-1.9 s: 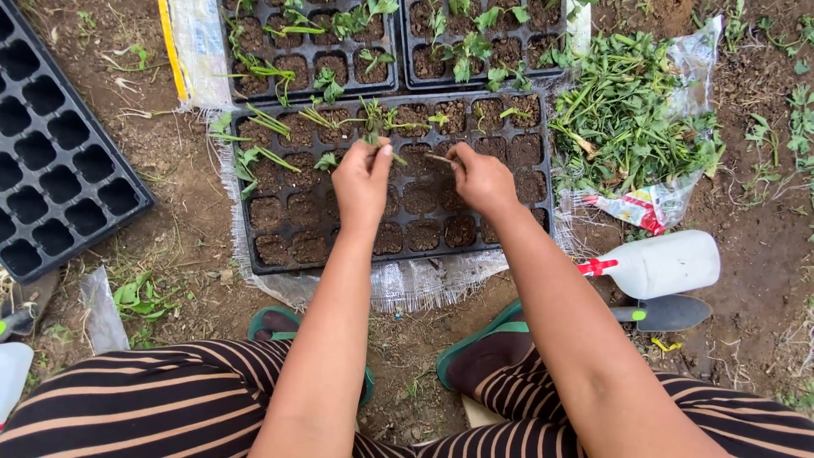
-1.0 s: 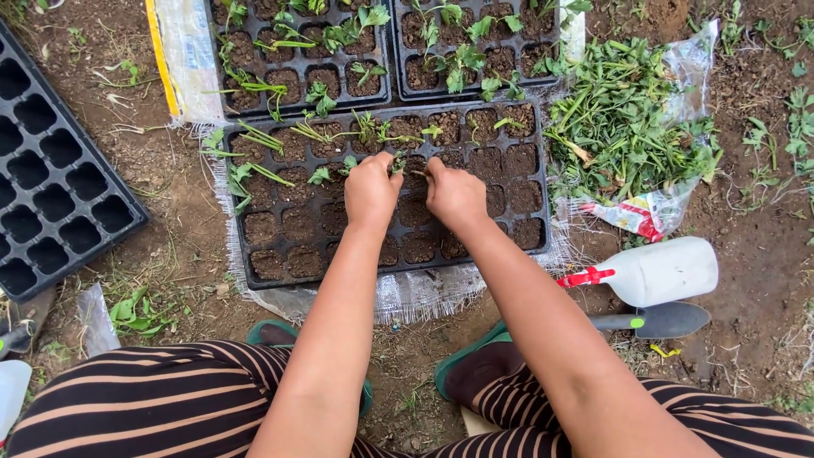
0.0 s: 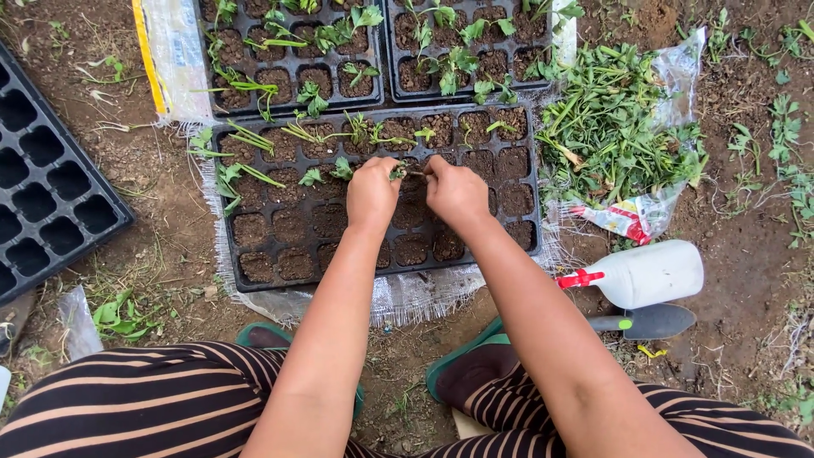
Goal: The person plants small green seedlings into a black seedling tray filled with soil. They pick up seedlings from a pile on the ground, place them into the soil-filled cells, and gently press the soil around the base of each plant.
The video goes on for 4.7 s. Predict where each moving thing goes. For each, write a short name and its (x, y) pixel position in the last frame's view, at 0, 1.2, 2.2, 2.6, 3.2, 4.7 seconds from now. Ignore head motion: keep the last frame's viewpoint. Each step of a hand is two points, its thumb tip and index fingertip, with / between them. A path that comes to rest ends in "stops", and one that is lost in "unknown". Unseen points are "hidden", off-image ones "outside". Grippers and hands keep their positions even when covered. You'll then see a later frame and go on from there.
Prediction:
small leafy seedling: (398, 170) (399, 170) (414, 168) (414, 166) (410, 163) (406, 163)
left hand: (394, 176)/(393, 161) (396, 176)/(395, 162) (406, 174)/(406, 165) (406, 172)/(406, 172) (404, 174)/(401, 175) (400, 174)/(398, 172)

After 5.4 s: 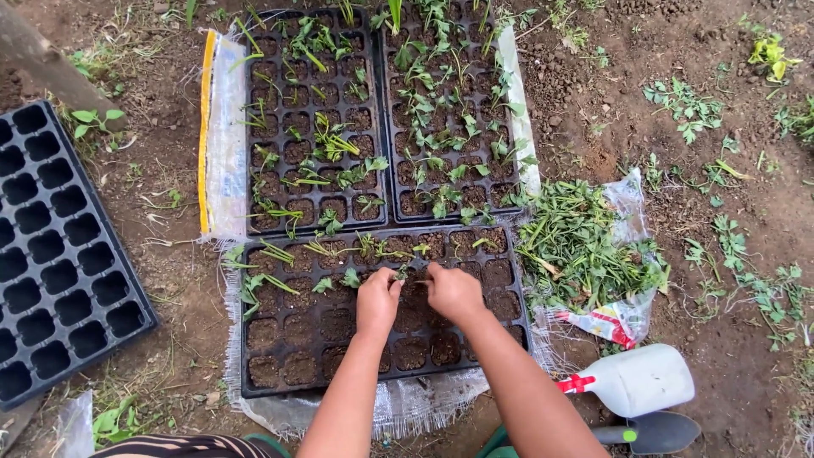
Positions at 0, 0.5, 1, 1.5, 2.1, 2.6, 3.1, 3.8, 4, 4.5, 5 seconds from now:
thin wooden stick: (421, 281) (411, 291) (438, 296) (618, 265) (575, 275) (567, 272) (585, 283) (627, 308) (578, 338) (544, 356) (528, 321)
pale green seedling stem: hidden hidden hidden hidden hidden hidden hidden (553, 293) (509, 345) (437, 354) (445, 345)
left hand: (397, 280)/(395, 276) (396, 279)/(391, 273) (392, 278)/(378, 262) (462, 307)/(452, 279) (497, 334)/(495, 306) (484, 329)/(483, 305) (482, 328)/(481, 307) (514, 337)/(518, 326) (494, 351)/(503, 333) (418, 369)/(415, 336) (444, 353)/(445, 313)
right hand: (428, 283)/(431, 282) (419, 292)/(422, 292) (451, 291)/(453, 295) (624, 274)/(618, 272) (588, 284)/(574, 272) (570, 275)/(559, 271) (596, 283)/(596, 263) (580, 313)/(575, 310) (530, 351)/(525, 347) (495, 387)/(491, 365) (510, 340)/(511, 317)

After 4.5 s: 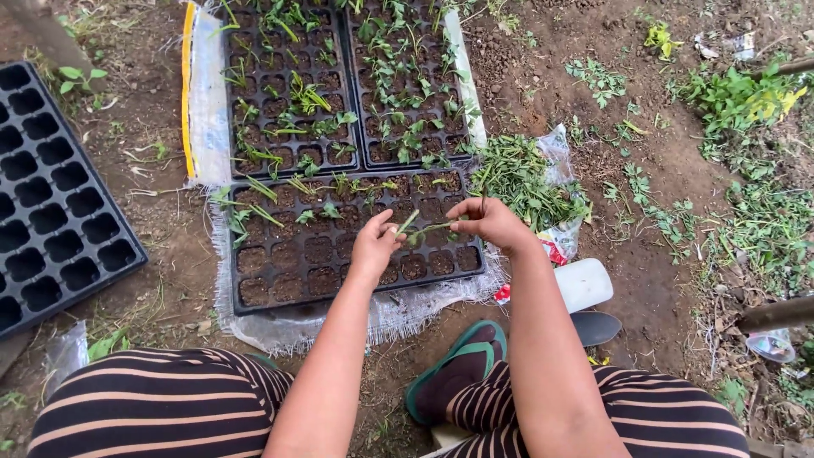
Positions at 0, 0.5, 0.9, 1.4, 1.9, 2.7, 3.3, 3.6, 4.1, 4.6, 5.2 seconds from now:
thin wooden stick: (483, 204) (477, 215) (458, 199) (438, 186) (438, 183) (417, 201) stops
pale green seedling stem: (407, 221) (413, 224) (413, 204) (409, 165) (404, 163) (387, 194) (394, 191) (397, 195) stops
leafy green seedling: (430, 230) (429, 257) stops
left hand: (393, 230)/(390, 213) (413, 227)/(412, 203) (412, 208)/(419, 195) (410, 171)/(414, 168) (403, 162)/(403, 156) (380, 196)/(380, 191) (391, 193)/(393, 189) (394, 192)/(396, 188) (397, 198)/(399, 194) (403, 195)/(403, 193) (401, 193)/(401, 191)
right hand: (451, 232)/(447, 218) (464, 230)/(465, 217) (459, 215)/(460, 206) (448, 196)/(445, 194) (446, 191)/(445, 190) (426, 201)/(424, 204) stops

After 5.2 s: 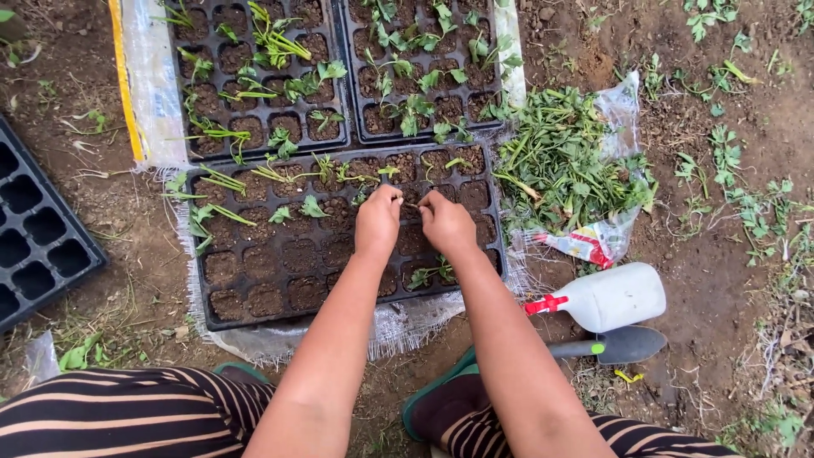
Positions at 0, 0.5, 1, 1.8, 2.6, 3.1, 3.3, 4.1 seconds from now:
thin wooden stick: (412, 206) (410, 206) (416, 198) (414, 207) (421, 208) (445, 206) (462, 202) (414, 209)
right hand: (423, 211)/(421, 209) (420, 211)/(420, 211) (427, 202)/(425, 201) (427, 211)/(425, 211) (431, 211)/(430, 210) (459, 212)/(454, 209) (476, 209)/(469, 204) (423, 214)/(423, 214)

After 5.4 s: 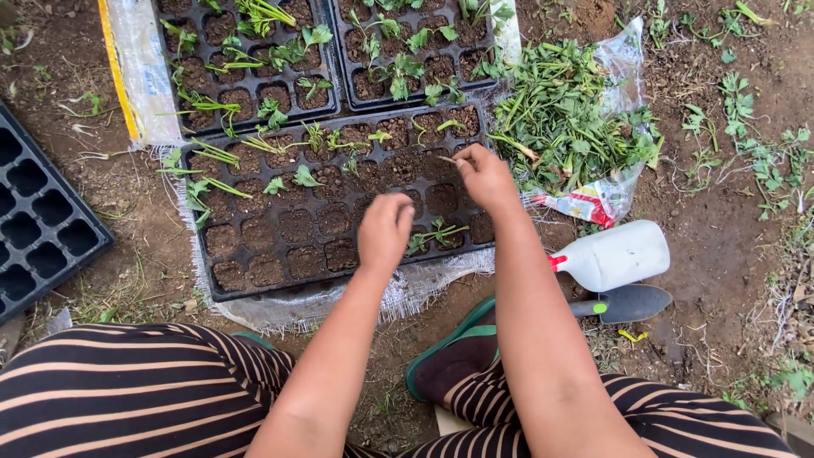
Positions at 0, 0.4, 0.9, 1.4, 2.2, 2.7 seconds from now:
thin wooden stick: (446, 159) (458, 165) (462, 203) (447, 226) (368, 252) (232, 257)
leafy green seedling: (432, 237) (432, 237) (436, 244) (412, 235) (329, 258) (169, 272)
left hand: (410, 209)/(408, 201) (423, 253)/(423, 243) (414, 240)/(411, 240) (388, 276)/(393, 267) (340, 250)/(346, 242) (189, 264)/(180, 258)
right hand: (461, 165)/(454, 161) (476, 175)/(467, 171) (461, 225)/(459, 213) (437, 245)/(438, 240) (359, 274)/(359, 270) (252, 263)/(246, 253)

